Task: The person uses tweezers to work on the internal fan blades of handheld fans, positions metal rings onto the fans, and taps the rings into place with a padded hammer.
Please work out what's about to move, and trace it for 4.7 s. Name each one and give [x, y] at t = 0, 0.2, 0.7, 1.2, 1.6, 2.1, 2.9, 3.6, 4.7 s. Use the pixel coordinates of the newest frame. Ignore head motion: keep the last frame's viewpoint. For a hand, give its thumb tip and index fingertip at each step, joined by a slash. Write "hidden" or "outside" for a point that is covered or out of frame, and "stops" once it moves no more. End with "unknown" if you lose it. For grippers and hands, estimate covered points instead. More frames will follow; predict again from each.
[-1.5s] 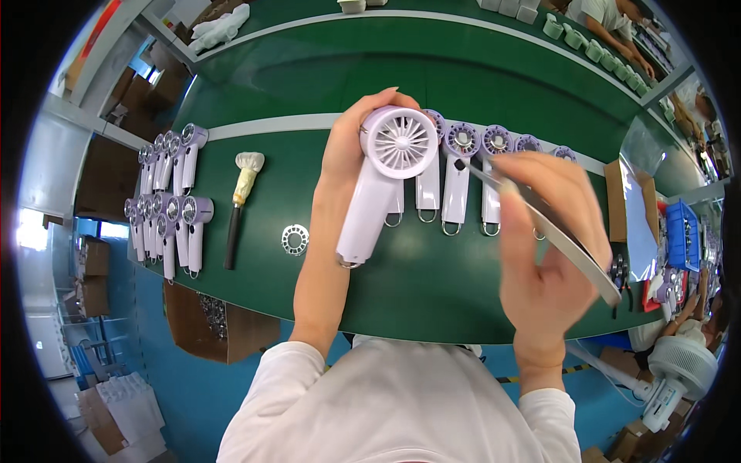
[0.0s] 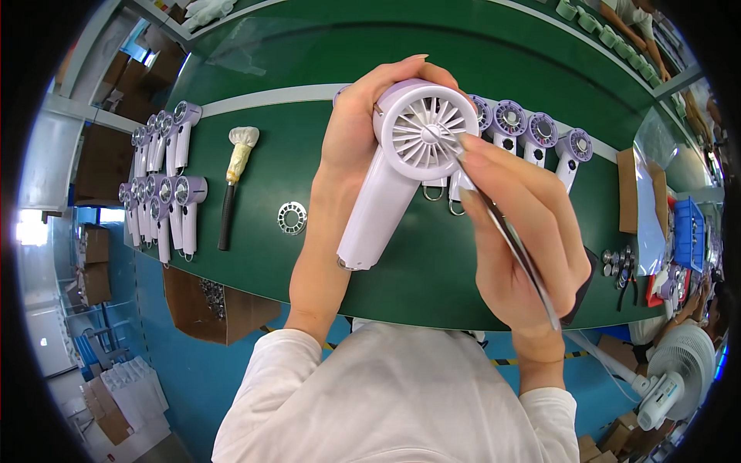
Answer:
lilac handheld fan: [397, 171] [400, 171] [403, 169] [404, 171] [408, 171] [406, 166] [404, 168] [406, 173] [446, 284]
metal tweezers: [513, 241] [503, 226] [479, 234] [457, 241] [459, 239] [473, 240] [561, 246] [549, 248] [538, 251]
left hand: [410, 58]/[447, 88] [416, 59]/[452, 87] [414, 58]/[448, 81] [419, 58]/[450, 81] [413, 61]/[443, 85] [411, 62]/[440, 85] [401, 58]/[439, 84] [409, 58]/[447, 85] [470, 288]/[460, 215]
right hand: [470, 185]/[479, 155] [460, 172]/[465, 140] [457, 173]/[454, 144] [466, 184]/[440, 140] [464, 196]/[438, 147] [471, 193]/[455, 154] [548, 240]/[552, 233] [540, 245]/[549, 243] [422, 332]/[416, 301]

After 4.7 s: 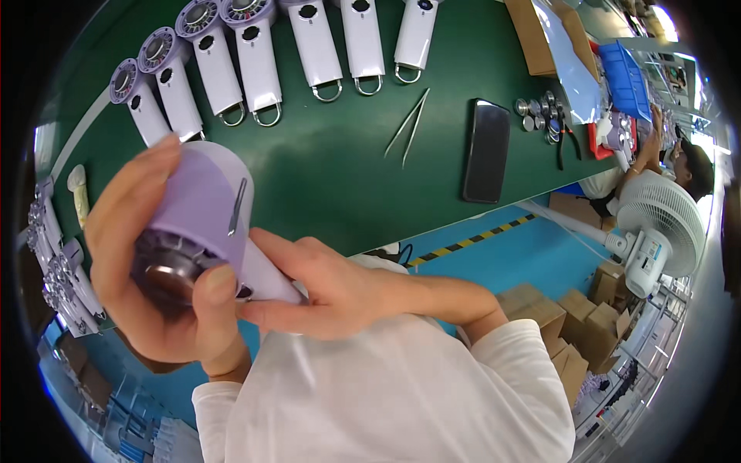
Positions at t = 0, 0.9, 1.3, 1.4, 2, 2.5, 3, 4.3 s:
lilac handheld fan: [226, 249] [261, 216] [252, 216] [253, 213] [269, 204] [270, 209] [292, 184] [467, 30]
left hand: [216, 259]/[153, 162] [254, 194]/[220, 142] [230, 190]/[206, 141] [229, 187]/[209, 137] [246, 185]/[222, 136] [264, 185]/[231, 138] [281, 170]/[245, 109] [225, 188]/[219, 172]
right hand: [251, 312]/[239, 270] [278, 230]/[260, 210] [275, 225]/[259, 212] [276, 222]/[261, 209] [283, 219]/[268, 199] [286, 218]/[271, 202] [285, 215]/[302, 181] [446, 31]/[474, 33]

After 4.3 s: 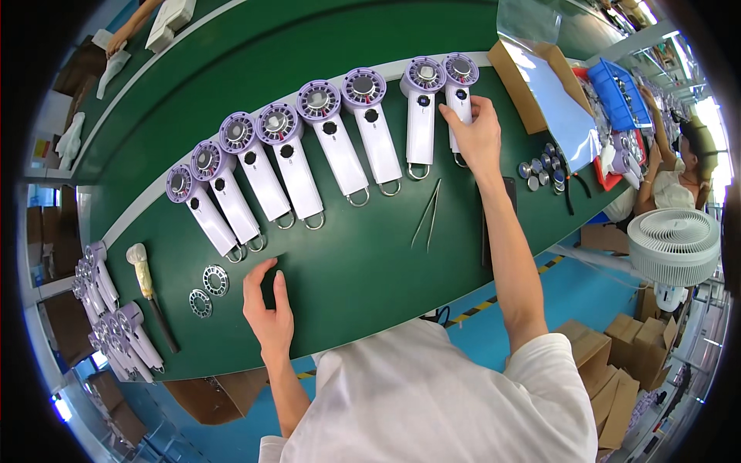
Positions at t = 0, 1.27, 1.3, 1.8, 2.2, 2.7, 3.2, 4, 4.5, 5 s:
chrome spoked ring: hidden [197, 317] [195, 317] [287, 298] [313, 257] [327, 245] [334, 239] [331, 267] [331, 275] [330, 242]
lilac handheld fan: [204, 214] [204, 214] [204, 214] [204, 214] [207, 208] [269, 268] [306, 280] [310, 292] [308, 301] [304, 297]
left hand: [277, 276]/[270, 263] [210, 306]/[188, 300] [211, 309]/[190, 301] [252, 249]/[252, 233] [210, 185]/[199, 203] [289, 252]/[272, 246] [332, 268]/[311, 261] [326, 274]/[327, 275] [313, 289]/[314, 285] [289, 274]/[283, 271]
right hand: [442, 110]/[468, 102] [360, 204]/[358, 178] [340, 230]/[333, 206] [303, 281]/[297, 272] [329, 251]/[326, 231] [342, 230]/[340, 209] [354, 231]/[352, 214] [332, 248]/[314, 235] [338, 294]/[314, 240] [343, 251]/[336, 224]

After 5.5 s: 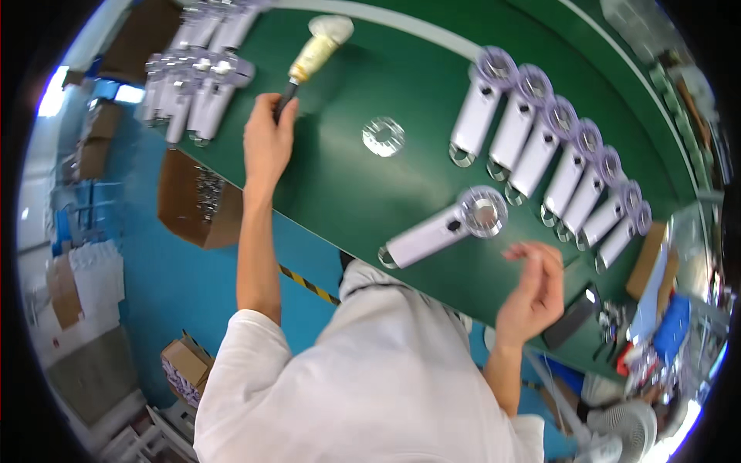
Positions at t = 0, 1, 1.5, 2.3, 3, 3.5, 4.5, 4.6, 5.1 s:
chrome spoked ring: [484, 213] [480, 196] [477, 196] [474, 196] [473, 197] [474, 197] [468, 197] [447, 172] outside
lilac handheld fan: [445, 228] [449, 208] [448, 210] [447, 208] [446, 210] [447, 210] [440, 210] [422, 193] outside
padded hammer: [296, 79] [535, 260] [547, 248] [533, 277] [523, 289] [536, 277] [536, 284] [531, 280] [508, 273]
left hand: [298, 103]/[286, 102] [457, 202]/[432, 209] [458, 203]/[432, 212] [457, 199]/[434, 215] [459, 201]/[436, 216] [458, 202]/[434, 216] [453, 227]/[427, 205] [438, 210]/[412, 176] [307, 2]/[288, 0]
right hand: [526, 257]/[523, 246] [528, 275]/[535, 260] [532, 259]/[539, 239] [526, 291]/[536, 270] [519, 299]/[528, 278] [525, 290]/[532, 272] [525, 297]/[532, 287] [523, 293]/[533, 285] [510, 285]/[520, 277]

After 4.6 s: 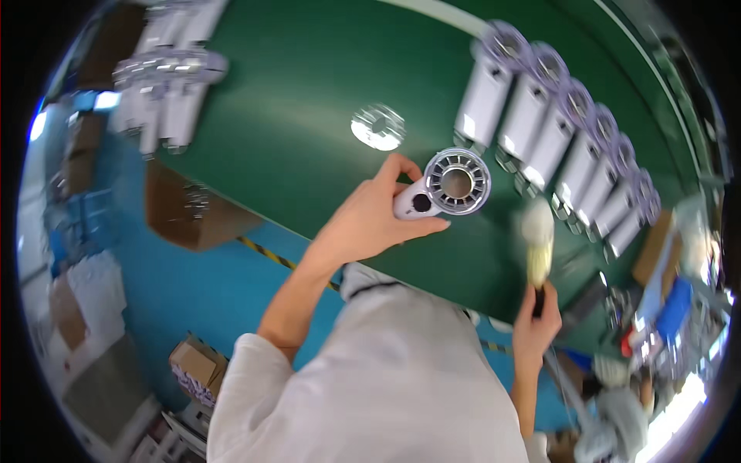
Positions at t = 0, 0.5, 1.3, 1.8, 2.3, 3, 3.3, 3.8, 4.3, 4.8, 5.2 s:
chrome spoked ring: [457, 183] outside outside outside hidden hidden hidden hidden hidden hidden hidden
chrome spoked ring: [379, 126] [379, 126] [380, 139] [367, 268] [559, 239] [584, 246] [580, 249] [560, 241] [533, 233] [530, 224] [517, 232]
lilac handheld fan: [426, 199] outside [229, 24] stops
lilac handheld fan: [489, 89] [489, 89] [489, 89] [476, 88] [480, 202] [480, 230] [478, 234] [478, 236] [483, 238] [487, 232] [480, 240]
padded hammer: [538, 275] [515, 266] [520, 273] stops
left hand: [444, 216]/[412, 176] outside [470, 29]/[439, 44] [499, 89]/[459, 69] [511, 206]/[474, 183] [492, 217]/[472, 213] [488, 215]/[467, 218] [503, 233]/[477, 224] [509, 256]/[486, 223] [508, 227]/[476, 226] [494, 224]/[465, 230]
right hand: [530, 288]/[540, 279] [517, 278]/[527, 270] [387, 177]/[387, 156] [374, 284]/[377, 266] [566, 238]/[581, 218] [602, 252]/[608, 232] [599, 254]/[605, 233] [579, 241]/[596, 221] [552, 222]/[567, 211] [545, 217]/[568, 208] [516, 234]/[532, 171]

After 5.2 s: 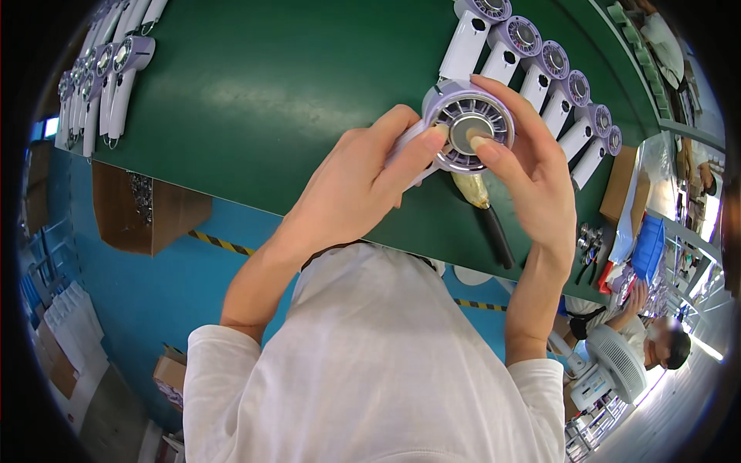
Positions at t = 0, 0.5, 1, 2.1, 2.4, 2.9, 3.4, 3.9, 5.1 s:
chrome spoked ring: [470, 133] [455, 135] [352, 84] [404, 120] [401, 120] [400, 120] [365, 77] hidden hidden
lilac handheld fan: [426, 148] [420, 147] [327, 127] [367, 155] [364, 155] [363, 155] [331, 118] outside [154, 3]
padded hammer: [483, 205] [483, 205] [493, 206] [500, 175] [497, 187] [490, 207] [509, 203] [474, 192] [436, 198]
left hand: [442, 138]/[412, 156] [425, 134]/[411, 153] [325, 86]/[345, 130] [382, 120]/[366, 158] [380, 119]/[363, 159] [378, 120]/[364, 161] [359, 103]/[325, 101] outside [179, 189]/[178, 191]
right hand: [470, 147]/[478, 82] [439, 169]/[465, 87] [494, 217]/[502, 207] [500, 185]/[504, 159] [498, 198]/[501, 174] [490, 214]/[496, 190] [501, 211]/[505, 197] [495, 201]/[513, 184] [355, 120]/[358, 79]

